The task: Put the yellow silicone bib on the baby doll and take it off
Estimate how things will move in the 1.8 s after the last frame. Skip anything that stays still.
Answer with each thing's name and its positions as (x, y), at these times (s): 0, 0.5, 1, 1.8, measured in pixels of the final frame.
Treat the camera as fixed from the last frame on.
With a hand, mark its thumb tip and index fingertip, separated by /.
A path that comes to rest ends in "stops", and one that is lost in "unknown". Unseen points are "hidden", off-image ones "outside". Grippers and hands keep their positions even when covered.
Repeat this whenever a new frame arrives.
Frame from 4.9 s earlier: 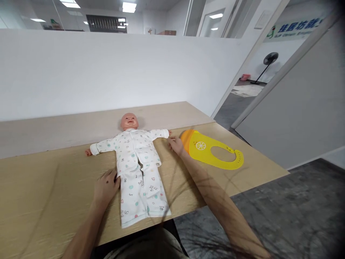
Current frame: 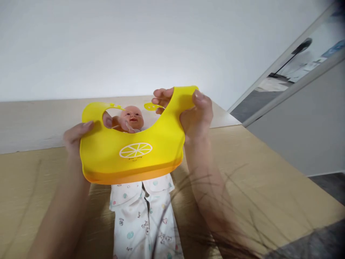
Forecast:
yellow silicone bib: (136, 150) (140, 147) (135, 145) (136, 143)
left hand: (92, 122)/(100, 126) (109, 129)/(110, 109) (118, 117)/(117, 118) (119, 123)/(119, 122)
right hand: (187, 86)/(168, 94) (174, 94)/(168, 83) (156, 107)/(159, 96) (146, 109)/(151, 107)

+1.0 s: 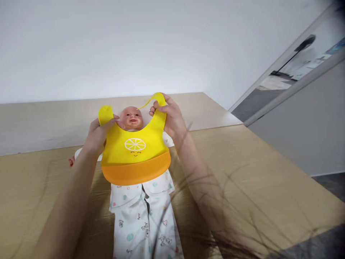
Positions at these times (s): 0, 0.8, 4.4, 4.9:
left hand: (118, 118)/(117, 119) (119, 124)/(119, 123) (118, 127)/(116, 123) (118, 125)/(117, 128)
right hand: (155, 108)/(159, 96) (146, 110)/(151, 108) unknown

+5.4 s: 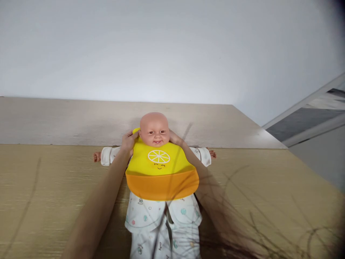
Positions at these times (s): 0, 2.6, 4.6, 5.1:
left hand: (142, 131)/(140, 132) (144, 139)/(145, 138) (142, 131)/(142, 125) (139, 129)/(140, 127)
right hand: (155, 134)/(155, 133) (161, 130)/(161, 133) (165, 127)/(164, 130) (167, 127)/(164, 129)

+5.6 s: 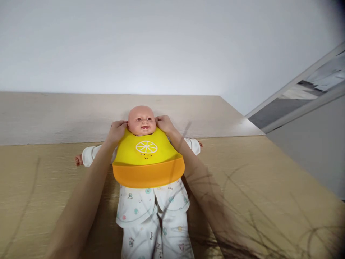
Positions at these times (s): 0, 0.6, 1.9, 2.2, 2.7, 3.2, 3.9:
left hand: (128, 126)/(130, 127) (129, 125)/(130, 129) (130, 131)/(129, 132) (127, 138)/(124, 141) (122, 163)/(124, 157) (121, 175)/(123, 168) (90, 147)/(90, 140)
right hand: (156, 124)/(155, 126) (156, 126)/(155, 127) (160, 126)/(157, 126) (167, 132)/(163, 129) (177, 150)/(170, 139) (173, 160)/(165, 151) (201, 138)/(196, 141)

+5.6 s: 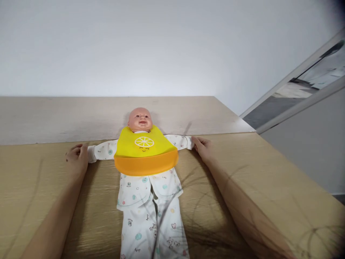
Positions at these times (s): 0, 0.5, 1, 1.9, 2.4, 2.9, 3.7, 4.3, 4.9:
left hand: (85, 146)/(87, 153) (93, 148)/(91, 150) (90, 145)/(87, 144) (89, 146)/(89, 147) (89, 148)/(90, 151) (85, 148)/(86, 150) (87, 150)/(85, 147) (114, 159)/(119, 154) (114, 161)/(116, 156)

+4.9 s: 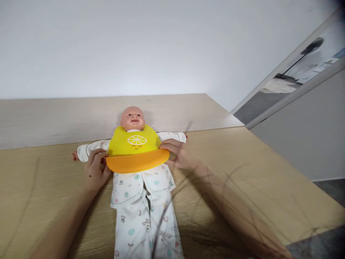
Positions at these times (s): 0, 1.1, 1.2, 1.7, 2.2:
right hand: (161, 159)/(158, 149) (174, 149)/(165, 142) (174, 147)/(167, 141) (154, 120)/(153, 120) (143, 117)/(141, 120)

